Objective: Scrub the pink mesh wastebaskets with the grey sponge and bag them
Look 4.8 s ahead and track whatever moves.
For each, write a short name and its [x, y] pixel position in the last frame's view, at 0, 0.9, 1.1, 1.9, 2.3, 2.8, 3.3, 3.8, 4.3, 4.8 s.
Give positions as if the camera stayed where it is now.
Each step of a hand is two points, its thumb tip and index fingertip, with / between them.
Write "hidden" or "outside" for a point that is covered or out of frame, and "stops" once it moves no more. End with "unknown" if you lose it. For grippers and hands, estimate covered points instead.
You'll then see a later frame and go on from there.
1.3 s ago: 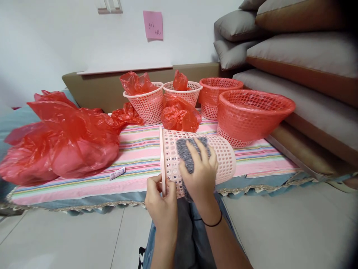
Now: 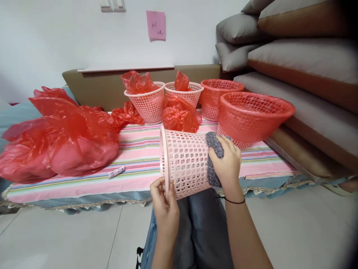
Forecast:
grey sponge: [215, 157] [218, 158] [218, 158] [218, 159] [218, 160] [218, 160] [218, 160] [218, 160] [183, 160] [217, 159]
left hand: [171, 183]/[165, 180] [173, 183]/[158, 186] [173, 183]/[157, 187] [171, 183]/[151, 185] [172, 183]/[154, 186] [171, 183]/[154, 184] [172, 183]/[154, 183] [172, 183]/[157, 184] [173, 184]/[158, 184] [174, 185]/[157, 187]

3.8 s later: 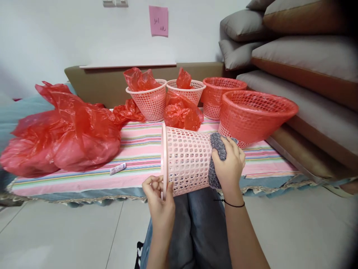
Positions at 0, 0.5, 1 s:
grey sponge: [218, 158] [183, 158] [217, 158]
right hand: [216, 149]/[220, 137] [179, 159]/[177, 141] [215, 149]/[218, 137]

